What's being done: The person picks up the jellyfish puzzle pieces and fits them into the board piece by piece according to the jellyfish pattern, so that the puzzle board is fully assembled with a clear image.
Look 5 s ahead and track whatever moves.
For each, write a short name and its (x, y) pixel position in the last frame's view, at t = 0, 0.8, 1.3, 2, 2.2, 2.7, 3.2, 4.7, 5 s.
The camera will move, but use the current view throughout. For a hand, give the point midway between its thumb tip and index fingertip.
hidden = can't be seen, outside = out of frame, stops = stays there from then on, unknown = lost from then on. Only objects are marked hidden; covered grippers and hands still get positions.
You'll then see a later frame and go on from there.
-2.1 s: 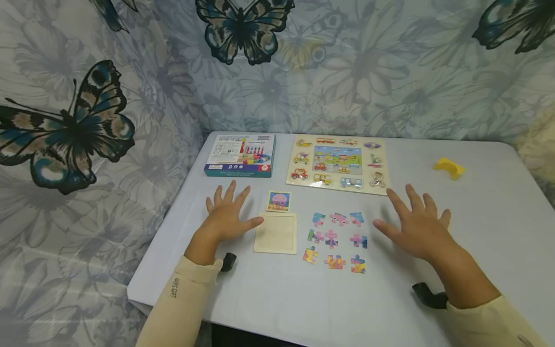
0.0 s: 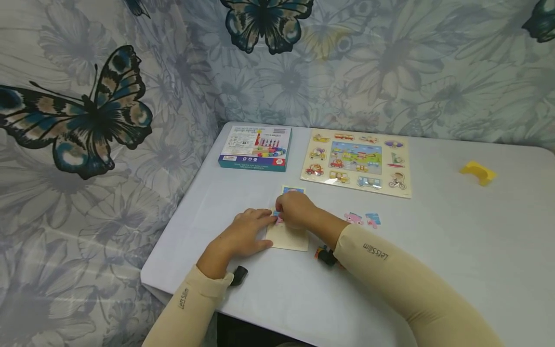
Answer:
pink jellyfish head puzzle piece: (353, 219) (353, 219) (354, 219) (328, 214) (305, 215) (288, 217) stops
blue and pink corner puzzle piece: (373, 220) (373, 220) (373, 220) (373, 220) (373, 220) (373, 220) (373, 220) (371, 219) (342, 215)
left hand: (282, 231) (282, 230) (284, 231) (289, 231) (289, 230) (289, 228) (291, 229) (299, 231) (299, 231)
right hand: (287, 216) (324, 203) (363, 222) (337, 213) (315, 213) (296, 216) (299, 214) (378, 222) (349, 213)

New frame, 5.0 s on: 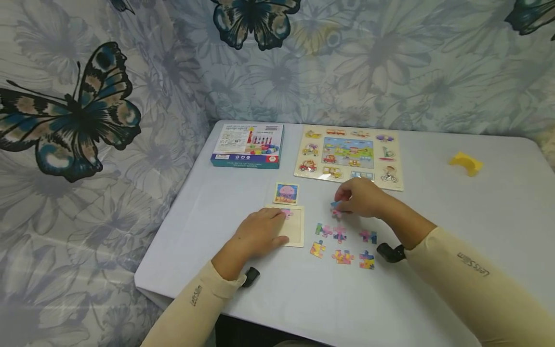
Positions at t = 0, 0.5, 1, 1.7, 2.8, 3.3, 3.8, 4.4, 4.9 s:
blue and pink corner puzzle piece: (336, 210) (295, 215) stops
green and pink edge puzzle piece: (323, 229) (323, 229) (323, 229) (323, 229) (289, 223) (271, 223) stops
left hand: (294, 228) (296, 229) (298, 230) (298, 228) (280, 221) stops
right hand: (344, 208) (303, 213) (303, 212) (328, 223) (298, 223) (281, 224) (281, 222) (295, 212) (341, 228)

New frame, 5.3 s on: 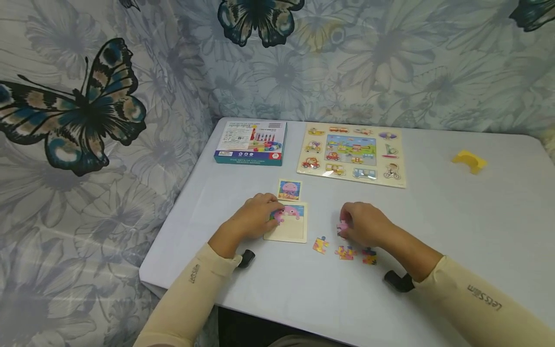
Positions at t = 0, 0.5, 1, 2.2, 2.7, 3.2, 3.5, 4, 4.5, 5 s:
pink and purple center puzzle piece: (343, 227) (316, 222) (285, 220) stops
pink and dark blue edge puzzle piece: (372, 231) (372, 231) (372, 231) (372, 231) (372, 231) (373, 231) (347, 223) (296, 221) stops
left hand: (289, 215) (290, 214) (289, 214) (291, 216) (292, 216) (300, 220) stops
right hand: (350, 230) (324, 216) (295, 217) (315, 210) (369, 229) (376, 236) (354, 223) (304, 219) (303, 219) (311, 215)

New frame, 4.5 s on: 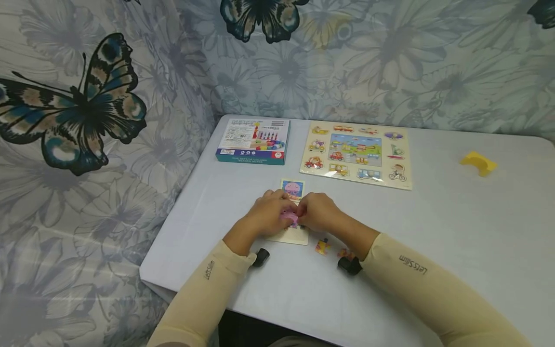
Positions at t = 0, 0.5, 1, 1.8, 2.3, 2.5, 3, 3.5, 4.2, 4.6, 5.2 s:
yellow corner puzzle piece: (323, 247) (323, 247) (323, 247) (320, 248) (285, 232) (275, 230) stops
left hand: (303, 217) (303, 218) (303, 218) (284, 225) stops
right hand: (306, 221) (313, 217) (328, 249) (331, 249) (296, 236) (286, 233) (284, 234) (286, 221) (287, 220) (288, 220) (343, 237)

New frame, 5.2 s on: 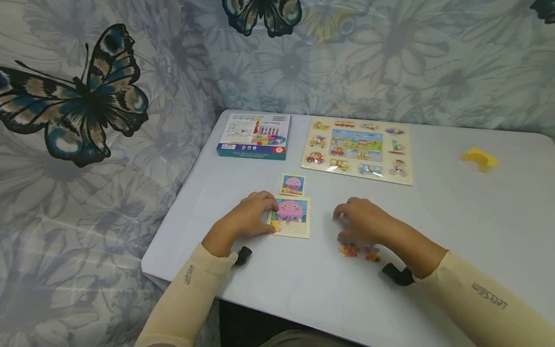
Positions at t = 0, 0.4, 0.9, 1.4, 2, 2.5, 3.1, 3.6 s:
orange and pink edge puzzle piece: (349, 251) (348, 251) (328, 235) (285, 226) (285, 224) (286, 226) stops
left hand: (285, 222) (292, 221) (291, 222) (289, 221) (291, 220) (291, 221) (293, 220) (304, 224)
right hand: (344, 231) (359, 254) (338, 239) (294, 230) (290, 230) (299, 231) (362, 244) (381, 260)

